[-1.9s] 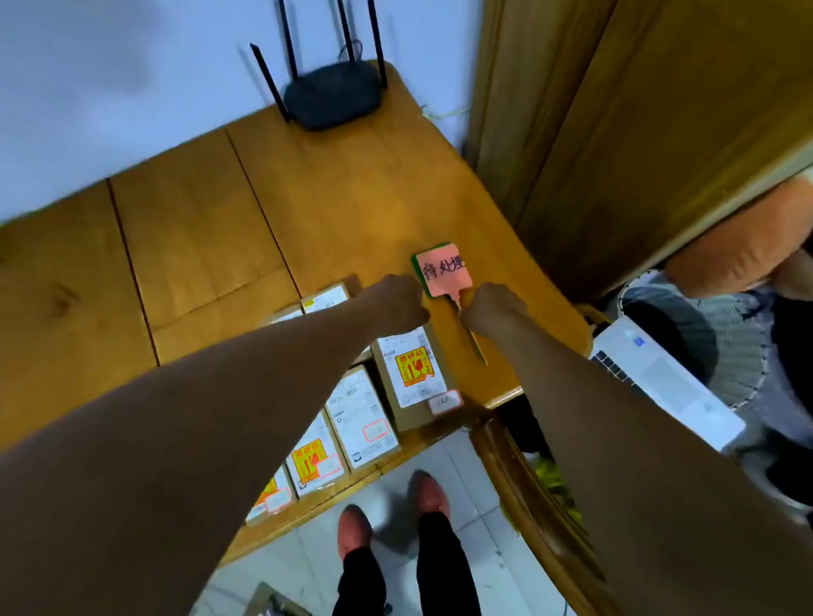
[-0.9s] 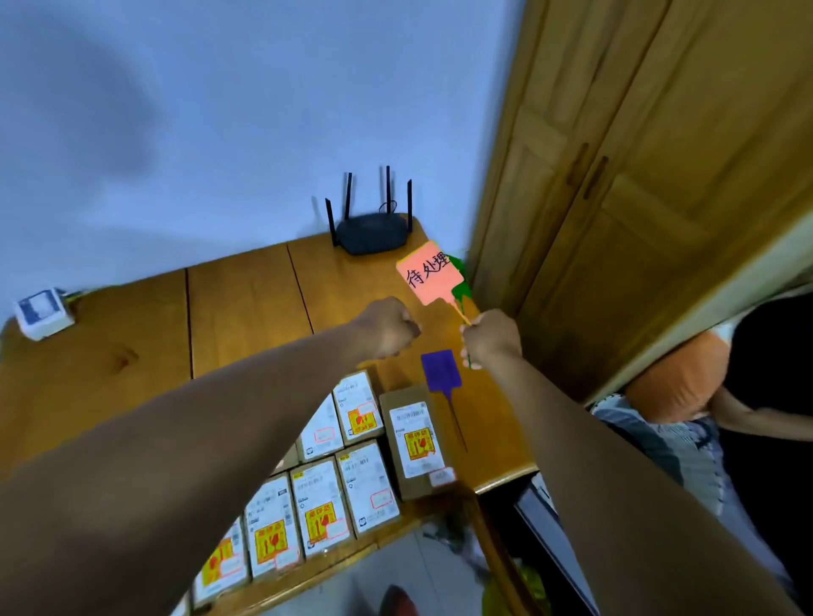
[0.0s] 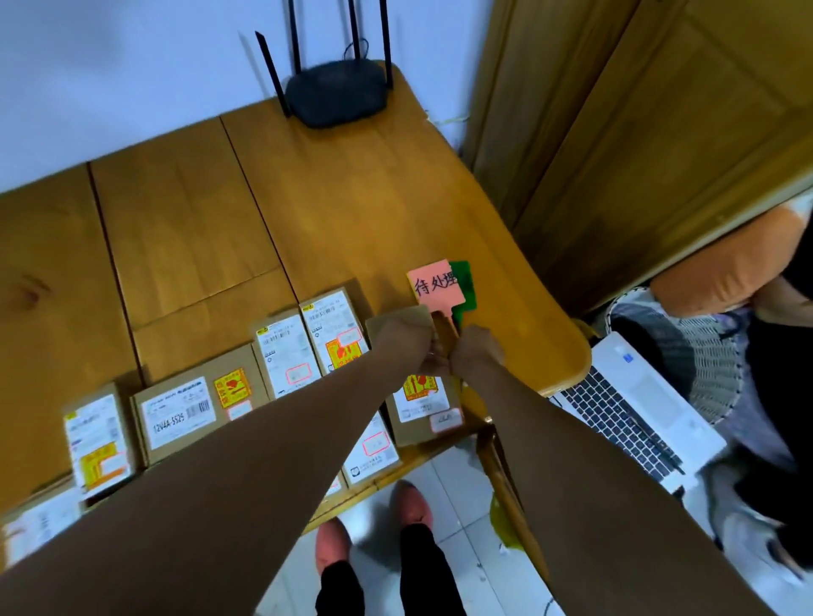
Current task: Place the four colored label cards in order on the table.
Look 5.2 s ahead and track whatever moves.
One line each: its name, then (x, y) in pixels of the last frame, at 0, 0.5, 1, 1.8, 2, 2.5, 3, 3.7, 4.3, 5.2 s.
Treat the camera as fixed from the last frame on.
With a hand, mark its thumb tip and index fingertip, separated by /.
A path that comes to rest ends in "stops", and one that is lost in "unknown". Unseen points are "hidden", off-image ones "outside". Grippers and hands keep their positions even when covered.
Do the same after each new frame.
pink label card: (436, 286) (345, 119) outside outside outside outside stops
yellow label card: hidden hidden outside outside outside outside outside (45, 215) (113, 260) (112, 260)
green label card: (461, 286) (390, 140) (89, 188) outside outside outside outside outside outside (110, 147)
purple label card: (416, 199) (399, 138) hidden hidden hidden hidden outside outside outside (25, 149)
left hand: (428, 338)/(437, 350) (351, 214)/(363, 259) outside outside outside outside outside outside (8, 343)/(18, 345) (96, 208)/(116, 211)
right hand: (462, 347)/(464, 345) (413, 225)/(402, 236) outside outside outside outside outside (67, 289)/(61, 305) (140, 312)/(150, 321) (126, 228)/(127, 231)

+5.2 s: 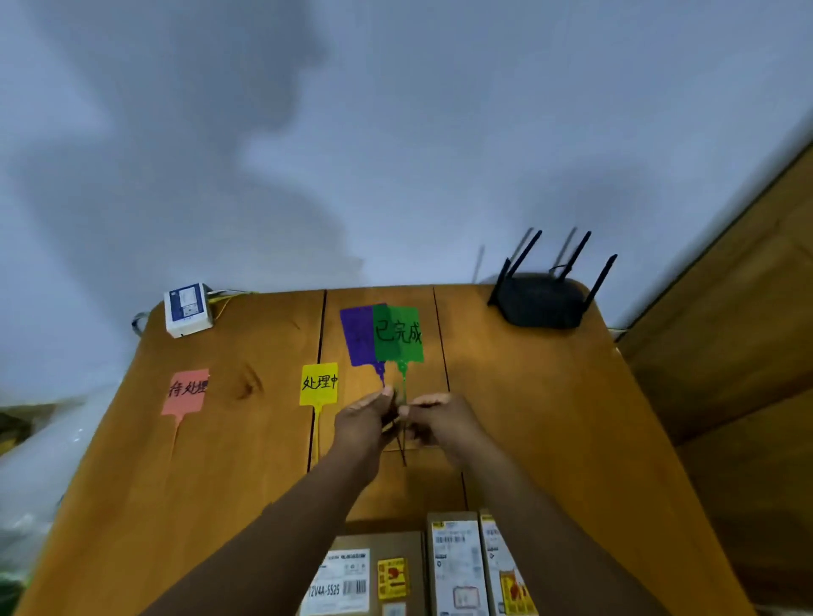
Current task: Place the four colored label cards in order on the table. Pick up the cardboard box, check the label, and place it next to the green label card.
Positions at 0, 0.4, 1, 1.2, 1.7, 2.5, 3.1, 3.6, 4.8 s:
green label card: (399, 334) (442, 381) stops
purple label card: (362, 334) (384, 400) (382, 385) (425, 349) (543, 361) (524, 377) stops
large cardboard box with fragile sticker: hidden hidden hidden hidden outside outside outside outside (160, 465)
left hand: (390, 394)/(399, 398) (413, 450)/(417, 452) (410, 433)/(410, 436) (453, 406)/(459, 411) (553, 429)/(550, 433) (570, 464)/(570, 465) (604, 572)/(588, 571) (594, 613)/(572, 611) unknown
right hand: (401, 416)/(401, 417) (457, 433)/(459, 434) (458, 420)/(460, 429) (453, 421)/(449, 438) (554, 425)/(559, 437) (579, 451)/(583, 466) (628, 562)/(636, 576) (628, 613)/outside unknown

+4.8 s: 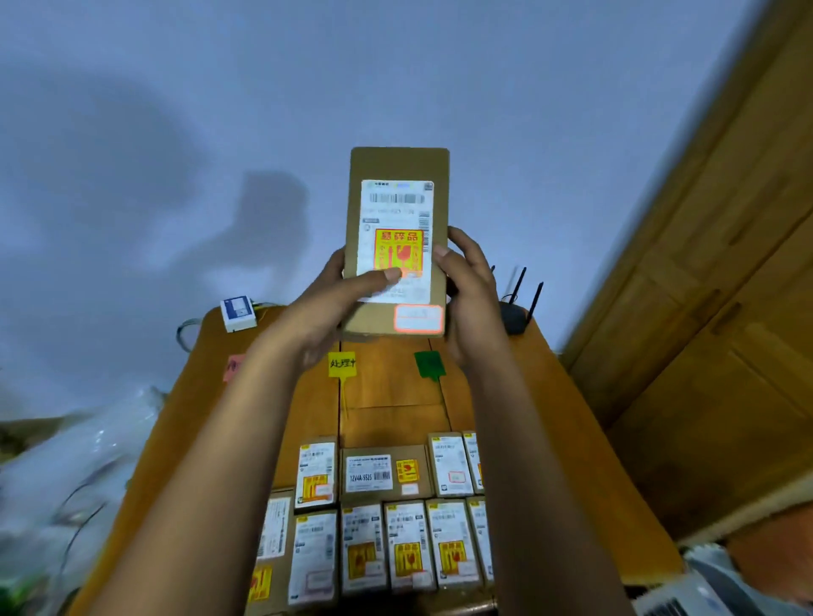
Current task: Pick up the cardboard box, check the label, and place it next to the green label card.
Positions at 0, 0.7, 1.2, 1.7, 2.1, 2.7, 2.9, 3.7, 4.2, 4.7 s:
large cardboard box with fragile sticker: (396, 241) (349, 207) (323, 227) (293, 236) (342, 230) (369, 189) (375, 197) (430, 259) (474, 315) (475, 356)
left hand: (399, 276)/(382, 247) (306, 252)/(239, 202) (263, 250)/(216, 177) (208, 243)/(199, 231) (234, 266)/(269, 261) (312, 329)/(319, 269) (322, 351)/(317, 268) (398, 367)/(387, 310) (477, 359)/(453, 349) (489, 373)/(472, 373)
right hand: (436, 251)/(443, 231) (382, 266)/(387, 252) (353, 279)/(380, 221) (356, 278)/(392, 250) (393, 261)/(418, 251) (402, 242)/(426, 194) (396, 259)/(419, 200) (462, 295)/(470, 261) (500, 324)/(489, 320) (490, 360)/(486, 364)

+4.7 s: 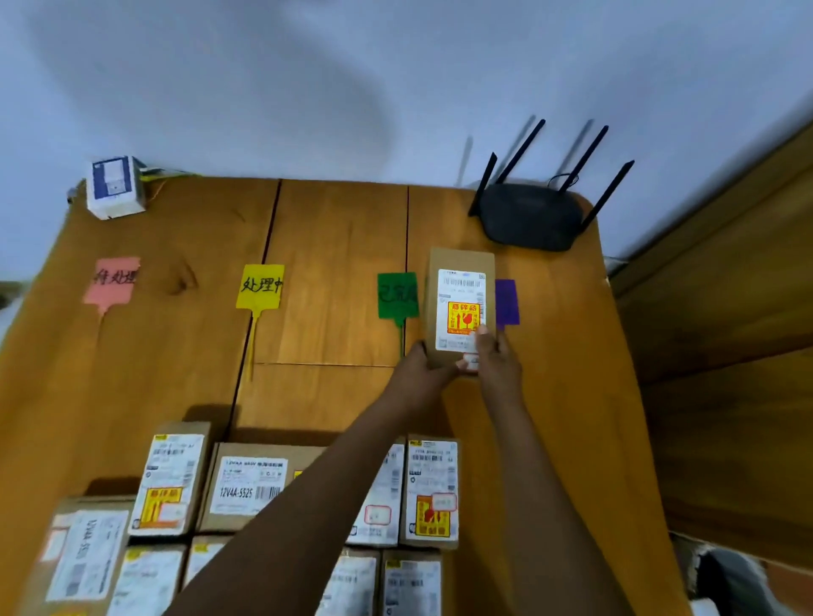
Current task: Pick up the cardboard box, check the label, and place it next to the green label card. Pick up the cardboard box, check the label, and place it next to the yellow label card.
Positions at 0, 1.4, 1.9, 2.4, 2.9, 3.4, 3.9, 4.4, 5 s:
small cardboard box with fragile sticker: (432, 490) (431, 485) (450, 436) hidden hidden hidden (256, 296) (283, 337) (296, 289)
left hand: (466, 362)/(445, 344) (417, 499)/(428, 501) (415, 459)/(432, 434) unknown
right hand: (480, 328)/(475, 327) (453, 481)/(443, 472) (481, 460)/(476, 424) unknown

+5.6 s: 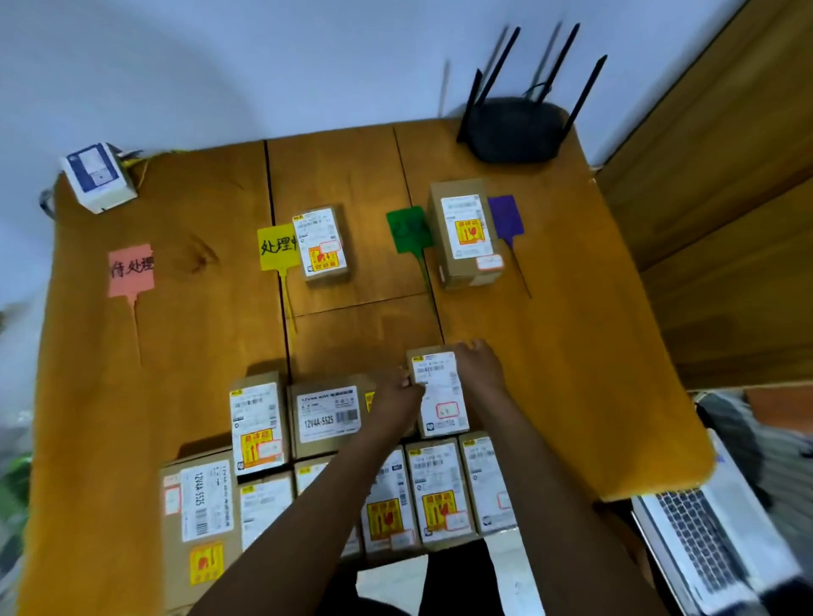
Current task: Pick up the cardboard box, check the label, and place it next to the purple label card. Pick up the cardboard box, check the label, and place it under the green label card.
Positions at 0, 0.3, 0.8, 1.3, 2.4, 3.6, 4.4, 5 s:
small cardboard box with white label: (438, 391) (440, 393) (419, 267) hidden (649, 185) (554, 216) stops
left hand: (417, 385)/(428, 382) (424, 389)/(433, 385) (395, 257)/(389, 230) unknown
right hand: (456, 342)/(462, 348) (448, 359)/(445, 372) (459, 267)/(449, 237) unknown

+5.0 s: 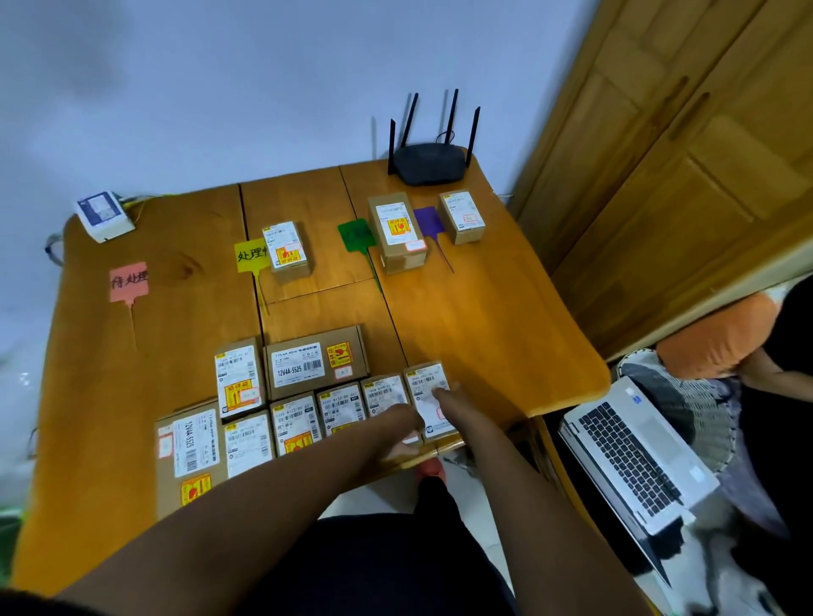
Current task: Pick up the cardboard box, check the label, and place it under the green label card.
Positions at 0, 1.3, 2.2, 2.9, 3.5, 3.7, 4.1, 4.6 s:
small cardboard box with white label: (431, 400) (437, 269) (402, 147) (428, 299) (416, 285) stops
small cardboard box with fragile sticker: (387, 401) (387, 401) (387, 401) (387, 401) (387, 401) (387, 401) (387, 401) (402, 410)
left hand: (420, 430)/(425, 427) (436, 313)/(426, 287) (393, 203)/(361, 159) (430, 322)/(418, 306) (409, 296)/(401, 292) (395, 302)/(388, 296) (366, 359)/(361, 354) (386, 408)/(391, 409)
right hand: (431, 390)/(441, 387) (454, 291)/(450, 279) (441, 195)/(444, 164) (449, 315)/(447, 300) (436, 298)/(441, 289) (444, 297)/(461, 301) (414, 342)/(412, 349) (410, 392)/(401, 399)

